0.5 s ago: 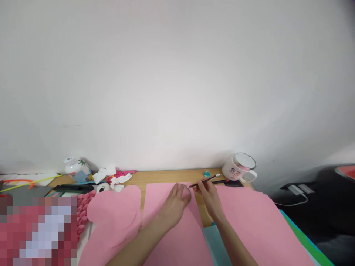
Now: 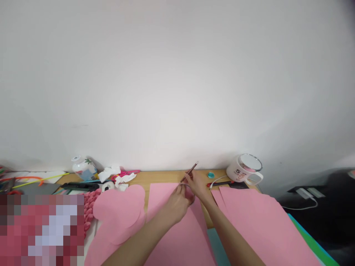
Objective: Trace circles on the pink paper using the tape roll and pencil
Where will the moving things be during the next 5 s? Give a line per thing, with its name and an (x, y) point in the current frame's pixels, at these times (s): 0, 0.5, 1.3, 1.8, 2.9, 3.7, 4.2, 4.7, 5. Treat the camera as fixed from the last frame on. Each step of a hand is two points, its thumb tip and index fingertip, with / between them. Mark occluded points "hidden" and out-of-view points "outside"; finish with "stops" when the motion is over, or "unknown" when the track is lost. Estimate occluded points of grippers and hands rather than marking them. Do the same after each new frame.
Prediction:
dark red pencil: (189, 172) (193, 173) (215, 204) (209, 215) (201, 228) (194, 228) (187, 167) (168, 182) (176, 172)
right hand: (186, 173)/(185, 174) (191, 174)/(190, 174) (205, 202)/(206, 202) (202, 212)/(201, 211) (197, 225)/(191, 224) (195, 227)/(186, 225) (185, 172)/(183, 168) (172, 188)/(170, 189) (178, 176)/(175, 174)

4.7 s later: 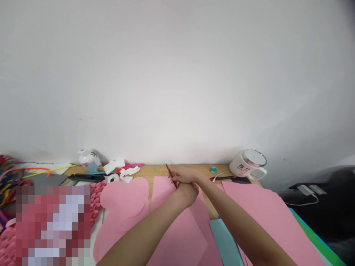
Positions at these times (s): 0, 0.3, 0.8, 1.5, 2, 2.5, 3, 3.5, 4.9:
thin tape roll: (190, 188) (190, 188) (188, 188) (169, 213) (167, 218) stops
dark red pencil: (171, 175) (179, 165) (200, 166) (201, 174) (202, 175) (185, 188) (182, 187) (167, 184) (199, 224)
left hand: (186, 198)/(193, 189) (188, 194)/(192, 187) (186, 195)/(192, 191) (160, 230)/(169, 225) (166, 235)/(168, 227) (169, 234)/(179, 221) (167, 231)/(179, 219) (165, 230)/(179, 217) (160, 227)/(173, 221)
right hand: (175, 180)/(173, 181) (181, 169)/(178, 167) (197, 168)/(198, 165) (197, 173)/(198, 175) (197, 173)/(199, 174) (181, 188)/(182, 187) (179, 189)/(180, 187) (162, 188)/(164, 187) (186, 219)/(186, 220)

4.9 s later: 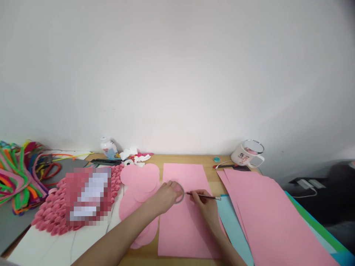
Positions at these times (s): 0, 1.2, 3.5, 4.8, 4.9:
dark red pencil: (204, 196) (195, 225) (158, 178) (218, 186) (218, 184)
left hand: (170, 200)/(180, 196) (176, 195)/(180, 197) (175, 205)/(183, 194) (172, 200)/(177, 198) (173, 198)/(179, 196)
right hand: (192, 191)/(192, 194) (190, 221)/(182, 216) (159, 183)/(159, 182) (216, 186)/(213, 187) (216, 185)/(213, 186)

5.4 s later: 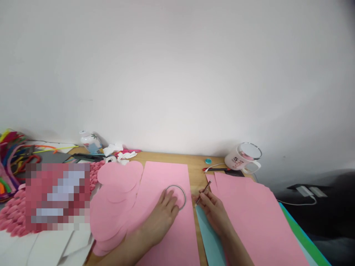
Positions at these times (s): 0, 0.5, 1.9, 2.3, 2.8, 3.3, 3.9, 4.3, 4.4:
dark red pencil: (203, 193) (202, 192) (179, 171) (195, 175) (204, 198) (205, 221) (178, 235) (183, 235) (202, 230)
left hand: (172, 213)/(178, 210) (180, 210)/(183, 207) (179, 209)/(189, 202) (177, 207)/(187, 205) (176, 204)/(186, 202) stops
right hand: (202, 194)/(199, 193) (201, 193)/(199, 193) (175, 175)/(175, 175) (190, 177)/(192, 179) (195, 200)/(196, 200) (194, 216)/(195, 216) (174, 230)/(165, 219) (178, 229)/(172, 223) (191, 221)/(191, 219)

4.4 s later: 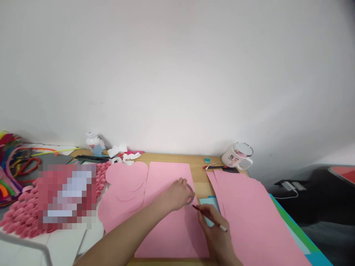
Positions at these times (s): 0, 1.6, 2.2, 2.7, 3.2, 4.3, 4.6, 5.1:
thin tape roll: (185, 194) (184, 194) (165, 220) (164, 214) (164, 214) (162, 209) stops
dark red pencil: (210, 218) (188, 165) (190, 169) (191, 161) (191, 164) (164, 181) (165, 184) (194, 208)
rectangular pink paper sheet: (170, 202) (170, 202) (172, 202) (175, 192) stops
left hand: (185, 198)/(190, 198) (182, 206)/(188, 195) (162, 237)/(162, 241) (158, 232)/(166, 229) (159, 227)/(169, 217) (165, 225)/(175, 209) (167, 222)/(173, 210) (165, 220)/(174, 215)
right hand: (199, 212)/(198, 210) (185, 169)/(185, 167) (186, 171)/(186, 170) (187, 164)/(187, 162) (186, 166)/(187, 164) (159, 187)/(162, 179) (160, 188)/(163, 181) (183, 207)/(186, 206)

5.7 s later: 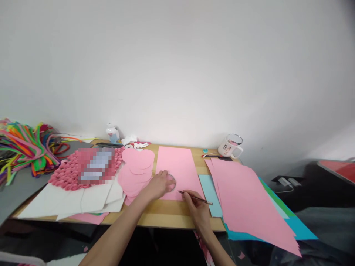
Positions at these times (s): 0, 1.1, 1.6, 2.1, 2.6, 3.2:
dark red pencil: (196, 198) (165, 209) (194, 164) (150, 169) (150, 166) (191, 156)
right hand: (185, 193)/(183, 192) (160, 198)/(156, 195) (185, 166)/(184, 170) (150, 177)/(151, 176) (151, 173)/(154, 170) (187, 156)/(187, 160)

